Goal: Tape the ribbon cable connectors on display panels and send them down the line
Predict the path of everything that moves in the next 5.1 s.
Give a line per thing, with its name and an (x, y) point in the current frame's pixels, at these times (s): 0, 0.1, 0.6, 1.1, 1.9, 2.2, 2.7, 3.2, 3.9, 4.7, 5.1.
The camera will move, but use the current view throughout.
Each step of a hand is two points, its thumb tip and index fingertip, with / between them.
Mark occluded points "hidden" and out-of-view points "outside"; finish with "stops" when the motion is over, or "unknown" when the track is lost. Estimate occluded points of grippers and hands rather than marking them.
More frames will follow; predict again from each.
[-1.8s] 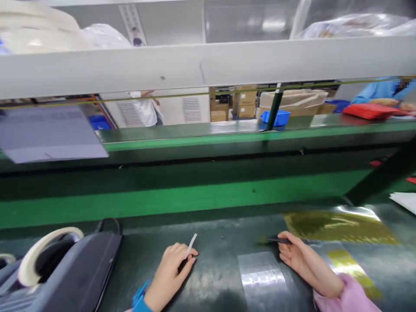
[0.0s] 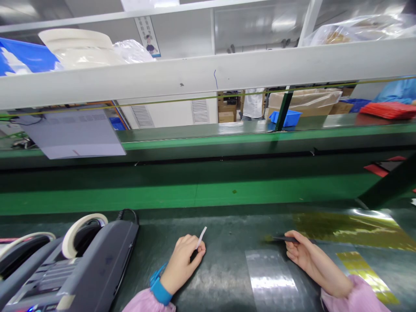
black tweezers: (283, 239) (283, 239) (283, 240) (284, 240) (285, 240) (285, 240) (285, 240) (285, 240) (286, 237) (307, 192) (292, 187)
display panel with ribbon cable: (392, 166) (392, 166) (392, 166) (392, 166) (392, 166) (392, 166) (392, 166) (392, 166) (392, 166) (392, 166) (331, 171)
red bubble wrap sleeve: (378, 171) (378, 171) (378, 171) (378, 171) (378, 171) (378, 171) (378, 171) (378, 171) (378, 171) (378, 171) (316, 177)
right hand: (293, 232)/(286, 236) (293, 232)/(286, 236) (293, 232)/(287, 236) (293, 233)/(287, 235) (293, 232)/(287, 236) (293, 233)/(287, 237) (293, 233)/(287, 237) (294, 233)/(287, 236) (296, 231)/(288, 235) (299, 190)/(298, 190) (335, 187)/(325, 186)

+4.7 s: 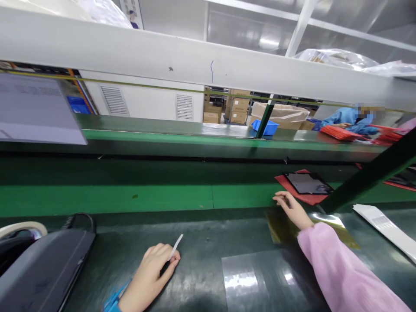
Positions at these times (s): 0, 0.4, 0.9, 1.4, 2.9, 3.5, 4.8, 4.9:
black tweezers: (281, 199) (269, 194) (255, 189) (175, 264) (261, 261) (271, 265) outside outside
white tape strip: (176, 245) (176, 245) (177, 246) (134, 245) (170, 233) hidden hidden outside
display panel with ribbon cable: (309, 184) (305, 183) (280, 189) (157, 271) (214, 288) (217, 276) (191, 268) (192, 266)
red bubble wrap sleeve: (300, 192) (293, 187) (262, 183) (181, 253) (202, 225) (221, 273) stops
small yellow tape piece: hidden hidden hidden (186, 224) hidden hidden outside outside
left hand: (178, 258)/(176, 266) (178, 256)/(177, 265) (175, 260)/(178, 265) (148, 254)/(143, 227) (171, 251)/(174, 228) (156, 244)/(159, 217) outside outside
right hand: (275, 197)/(274, 197) (303, 195)/(294, 194) (259, 187)/(251, 184) (180, 265)/(159, 265) (242, 254)/(259, 254) (249, 250)/(268, 256) outside outside

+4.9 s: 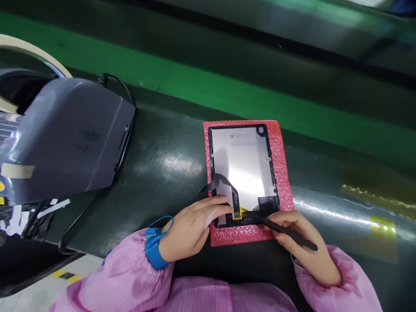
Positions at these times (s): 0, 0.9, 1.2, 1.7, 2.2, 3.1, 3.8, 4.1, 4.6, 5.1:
black tweezers: (281, 229) (284, 239) (281, 237) (280, 236) (280, 236) (305, 225) (313, 223) (278, 209) (326, 206) (289, 191)
white tape strip: (211, 218) (206, 232) (207, 232) (206, 231) (206, 231) (251, 261) (249, 217) (241, 217) (243, 202) (247, 186)
left hand: (204, 223)/(233, 212) (204, 233)/(230, 216) (205, 233)/(229, 216) (204, 232)/(228, 217) (204, 232)/(229, 216) (232, 236)/(253, 235) (228, 213)/(246, 203) (231, 213)/(244, 202) (222, 200)/(239, 187) (217, 178)/(232, 172)
right hand: (274, 234)/(271, 224) (274, 240)/(276, 239) (270, 238)/(272, 238) (268, 239)/(272, 237) (268, 237)/(271, 235) (307, 225)/(302, 219) (288, 231)/(295, 230) (247, 226)/(267, 225) (286, 209)/(318, 217) (253, 196)/(281, 199)

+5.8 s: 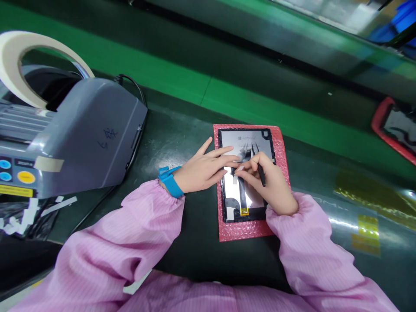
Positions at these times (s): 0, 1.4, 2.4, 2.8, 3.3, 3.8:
black tweezers: (259, 165) (260, 162) (310, 146) (286, 156) hidden hidden
display panel with ribbon cable: (248, 174) (249, 173) (263, 190) (270, 190) (282, 19) (282, 19)
red bubble wrap sleeve: (252, 182) (252, 182) (254, 188) (260, 194) (275, 52) (275, 52)
display panel with ribbon cable: (401, 128) (401, 128) (401, 128) (401, 128) (371, 114) hidden
red bubble wrap sleeve: (392, 133) (392, 133) (392, 133) (392, 133) (364, 118) hidden
left hand: (224, 170)/(240, 163) (240, 178)/(244, 161) (231, 168)/(226, 142) (224, 162)/(225, 140) (222, 161)/(222, 137) (225, 164)/(231, 146)
right hand: (238, 173)/(255, 174) (237, 171)/(255, 170) (272, 147)/(295, 146) (268, 158)/(287, 155) (304, 94)/(318, 92) unknown

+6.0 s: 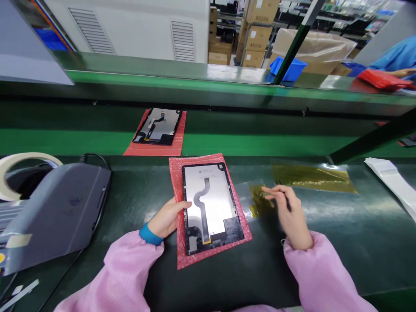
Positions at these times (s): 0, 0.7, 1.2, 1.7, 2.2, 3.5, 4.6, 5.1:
black tweezers: (286, 200) (277, 197) (279, 197) (280, 210) (252, 258) (245, 258) (257, 262) (257, 268)
small yellow tape piece: hidden (257, 192) (257, 192) (251, 197) (221, 241) (214, 239) (215, 240) (214, 243)
right hand: (275, 193)/(269, 192) (264, 190)/(268, 194) (263, 190)/(268, 196) (266, 201)/(271, 209) (238, 247)/(240, 258) (229, 245)/(233, 254) (244, 245)/(245, 250) (243, 258)/(246, 263)

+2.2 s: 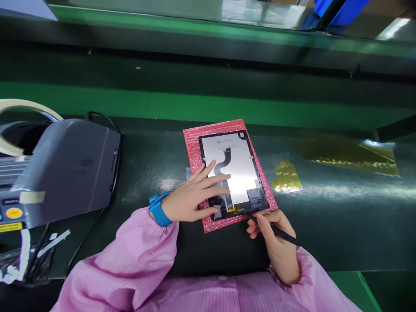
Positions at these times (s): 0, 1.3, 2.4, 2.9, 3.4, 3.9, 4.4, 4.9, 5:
black tweezers: (273, 229) (265, 228) (280, 233) (279, 239) (277, 236) (280, 242) (247, 180) (236, 170) (235, 169)
small yellow tape piece: (239, 211) (232, 208) (232, 209) stops
white tape strip: hidden hidden (28, 245) (28, 245) (96, 232) (251, 241) (227, 188) (217, 174) (217, 173)
left hand: (215, 208)/(230, 195) (205, 201)/(219, 193) (216, 223)/(233, 213) (4, 280)/(52, 262) (101, 235)/(104, 240) (239, 271)/(246, 253) (211, 244)/(230, 239) (201, 201)/(212, 193) (202, 199)/(212, 191)
right hand: (258, 217)/(259, 227) (249, 215)/(251, 223) (266, 216)/(266, 221) (265, 229)/(267, 232) (268, 228)/(261, 225) (252, 245)/(267, 244) (228, 189)/(240, 186) (218, 175)/(227, 174) (217, 175)/(227, 174)

